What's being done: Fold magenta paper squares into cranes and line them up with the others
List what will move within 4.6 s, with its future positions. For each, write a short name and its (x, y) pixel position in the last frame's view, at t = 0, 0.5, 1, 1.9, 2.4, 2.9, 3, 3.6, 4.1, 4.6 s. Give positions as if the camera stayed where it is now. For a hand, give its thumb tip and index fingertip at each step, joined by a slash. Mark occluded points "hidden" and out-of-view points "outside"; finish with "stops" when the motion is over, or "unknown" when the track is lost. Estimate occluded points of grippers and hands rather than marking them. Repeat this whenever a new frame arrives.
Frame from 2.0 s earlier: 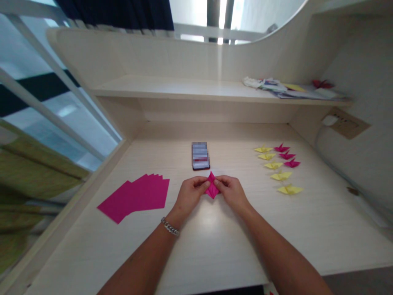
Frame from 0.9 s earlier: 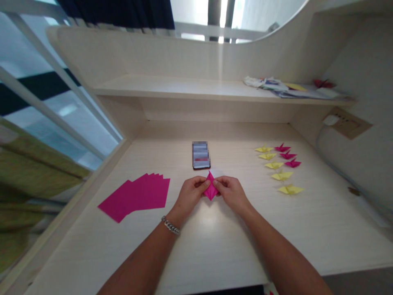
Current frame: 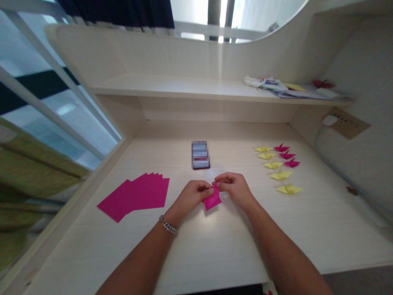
folded magenta paper: (212, 197) (212, 197) (214, 195) (212, 185) (212, 183) (213, 187) (213, 186) (214, 184) (211, 184) (212, 179)
left hand: (216, 191)/(214, 196) (215, 189)/(214, 194) (216, 189)/(215, 193) (214, 185)/(213, 180) (218, 197)/(216, 178) (211, 184)/(211, 182) (211, 184)/(211, 180) (215, 189)/(211, 181) (207, 179)/(203, 171) (211, 180)/(208, 176)
right hand: (216, 186)/(215, 181) (215, 183)/(216, 174) (220, 174)/(217, 174) (213, 184)/(213, 181) stops

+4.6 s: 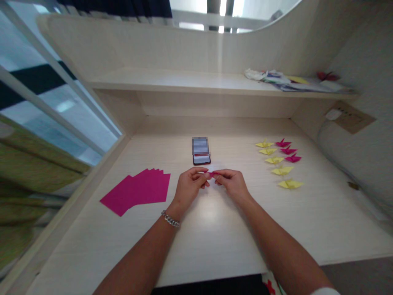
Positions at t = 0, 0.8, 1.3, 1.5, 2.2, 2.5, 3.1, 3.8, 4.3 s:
folded magenta paper: (212, 175) (211, 174) (211, 174) (212, 174) (211, 176) (210, 174) (212, 178) (210, 184) (208, 181)
left hand: (212, 175)/(209, 172) (211, 175)/(208, 171) (211, 176)/(208, 171) (210, 175)/(208, 171) (208, 176)/(209, 172) (208, 174)/(209, 170) (210, 179)/(210, 166) (208, 183)/(212, 179) (208, 180)/(211, 178)

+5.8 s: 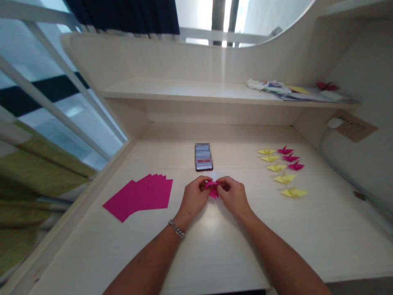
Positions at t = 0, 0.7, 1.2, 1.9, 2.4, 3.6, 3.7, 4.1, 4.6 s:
folded magenta paper: (213, 189) (214, 192) (215, 190) (211, 184) (211, 185) (207, 180) stops
left hand: (211, 187)/(212, 181) (214, 187)/(215, 184) (215, 185)/(219, 183) (208, 183)/(212, 175) (210, 185)/(212, 176) (207, 181)/(206, 173) (206, 181)/(205, 172) stops

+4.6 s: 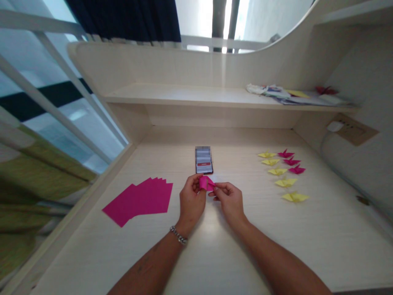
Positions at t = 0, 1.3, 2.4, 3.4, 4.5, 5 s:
folded magenta paper: (206, 184) (213, 197) (213, 198) (216, 190) (218, 190) (215, 188)
left hand: (206, 183)/(203, 175) (214, 194)/(219, 186) (215, 188)/(215, 186) (216, 191)/(215, 185) (216, 190)/(217, 188) (214, 185)/(213, 187)

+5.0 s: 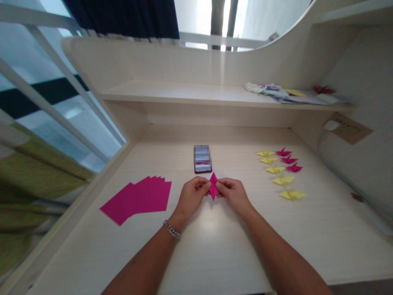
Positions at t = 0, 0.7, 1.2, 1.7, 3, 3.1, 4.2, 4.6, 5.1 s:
left hand: (212, 184)/(211, 185) (214, 186)/(213, 184) (214, 188)/(215, 185) (213, 187)/(214, 184) (218, 195)/(215, 180) (218, 195)/(216, 180) (211, 187)/(212, 183) (217, 190)/(216, 187) (215, 189)/(216, 193)
right hand: (215, 184)/(212, 185) (215, 185)/(212, 184) (218, 186)/(214, 185) (215, 185)/(213, 184) (216, 184)/(217, 177) (216, 184)/(217, 177) (218, 184)/(215, 184) (216, 185)/(219, 182) (215, 185)/(216, 186)

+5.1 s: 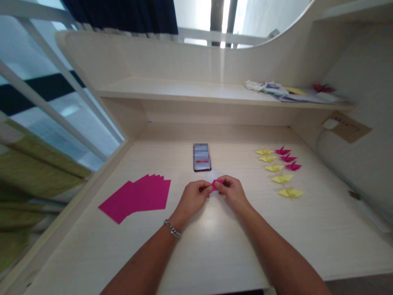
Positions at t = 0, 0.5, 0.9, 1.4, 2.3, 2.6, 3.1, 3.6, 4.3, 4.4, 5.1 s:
left hand: (214, 188)/(215, 191) (214, 185)/(216, 186) (215, 188)/(212, 195) (211, 183)/(212, 189) (209, 180)/(207, 180) (213, 185)/(210, 177) (212, 185)/(210, 176) (213, 185)/(211, 184) stops
right hand: (215, 183)/(215, 185) (219, 179)/(217, 181) (215, 184)/(214, 185) (215, 185)/(215, 183) (217, 182)/(216, 176) (218, 182)/(216, 176) (214, 186)/(216, 185) (214, 186)/(213, 183) stops

